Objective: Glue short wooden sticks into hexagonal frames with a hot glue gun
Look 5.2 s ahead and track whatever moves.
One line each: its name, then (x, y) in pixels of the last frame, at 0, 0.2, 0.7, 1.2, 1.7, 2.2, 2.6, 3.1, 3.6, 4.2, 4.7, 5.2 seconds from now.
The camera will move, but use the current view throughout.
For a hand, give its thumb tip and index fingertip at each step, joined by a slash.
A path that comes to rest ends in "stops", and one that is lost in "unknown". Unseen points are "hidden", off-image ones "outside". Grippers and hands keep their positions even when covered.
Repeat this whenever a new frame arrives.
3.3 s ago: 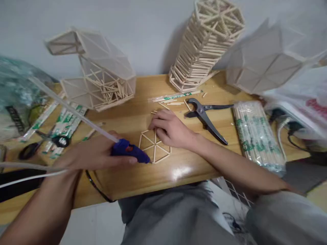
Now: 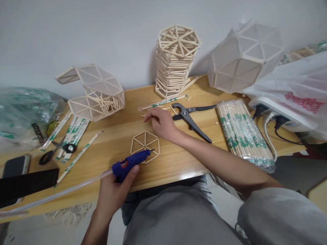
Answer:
blue hot glue gun: (130, 163) (130, 158) (139, 146) (139, 146) (140, 146) (141, 147) (142, 148) (142, 150) (141, 155) (139, 171) stops
left hand: (134, 164)/(135, 166) (136, 160)/(135, 159) (145, 148)/(142, 149) (144, 148)/(140, 152) (146, 148)/(141, 151) (147, 149)/(141, 155) (148, 149)/(142, 155) (148, 150)/(141, 157) (146, 158)/(138, 165) (144, 171)/(135, 181) (145, 172)/(136, 181) (146, 174)/(137, 182)

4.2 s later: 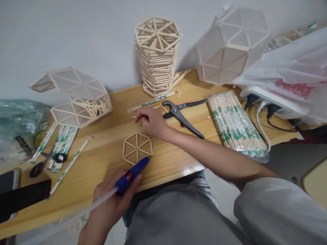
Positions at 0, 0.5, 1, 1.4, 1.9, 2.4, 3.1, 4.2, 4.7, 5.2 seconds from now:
blue hot glue gun: (132, 175) (133, 175) (132, 177) (132, 177) (135, 175) (130, 176) (131, 172) (132, 174) (130, 174) (102, 147)
left hand: (137, 175)/(129, 185) (138, 175)/(130, 185) (139, 177)/(130, 186) (138, 178)/(131, 187) (141, 176)/(133, 182) (137, 177)/(130, 181) (137, 173)/(130, 179) (138, 176)/(131, 182) (137, 175)/(130, 181) (112, 149)/(112, 155)

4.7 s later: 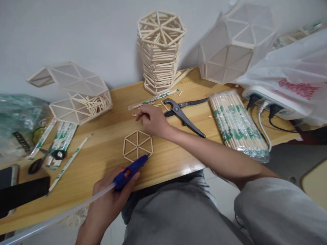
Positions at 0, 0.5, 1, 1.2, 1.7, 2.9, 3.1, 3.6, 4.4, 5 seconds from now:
blue hot glue gun: (130, 172) (102, 145) (115, 133) (109, 133) (109, 129) (106, 124) stops
left hand: (137, 173)/(130, 179) (112, 146)/(112, 153) (119, 139)/(117, 140) (114, 139)/(114, 140) (114, 134)/(113, 138) (111, 128)/(111, 133) (112, 128)/(110, 134) (109, 129)/(109, 134) (111, 129)/(110, 135) (111, 129)/(114, 128)
right hand: (144, 116)/(137, 121) (145, 116)/(138, 122) (151, 113)/(142, 116) (151, 112)/(144, 112) (146, 112)/(145, 107) (140, 146)/(140, 149) (139, 142)/(139, 145) (126, 121)/(136, 123) (132, 108)/(142, 106) (129, 120)/(148, 114)

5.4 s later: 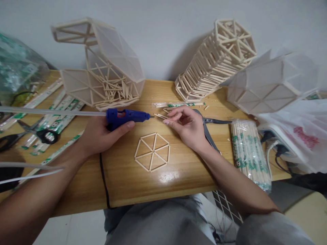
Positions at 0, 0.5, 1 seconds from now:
right hand: (162, 121)/(169, 116) (168, 113)/(168, 117) (165, 117)/(167, 117)

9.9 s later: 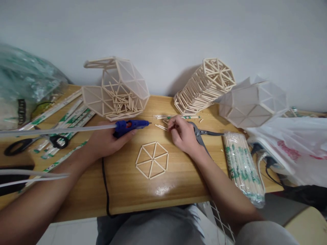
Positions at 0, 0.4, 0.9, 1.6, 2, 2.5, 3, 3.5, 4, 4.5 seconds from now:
left hand: (135, 131)/(131, 131) (134, 131)/(129, 132) (133, 132)/(125, 133) (134, 131)/(128, 133) (135, 131)/(132, 129) (135, 131)/(130, 132) unknown
right hand: (174, 130)/(172, 130) (169, 129)/(171, 131) (175, 128)/(164, 126) (166, 128)/(166, 132) (164, 128)/(163, 130) (163, 128)/(161, 129) (162, 127)/(165, 129) (166, 126)/(168, 129) (164, 126)/(170, 136) (156, 137)/(162, 141)

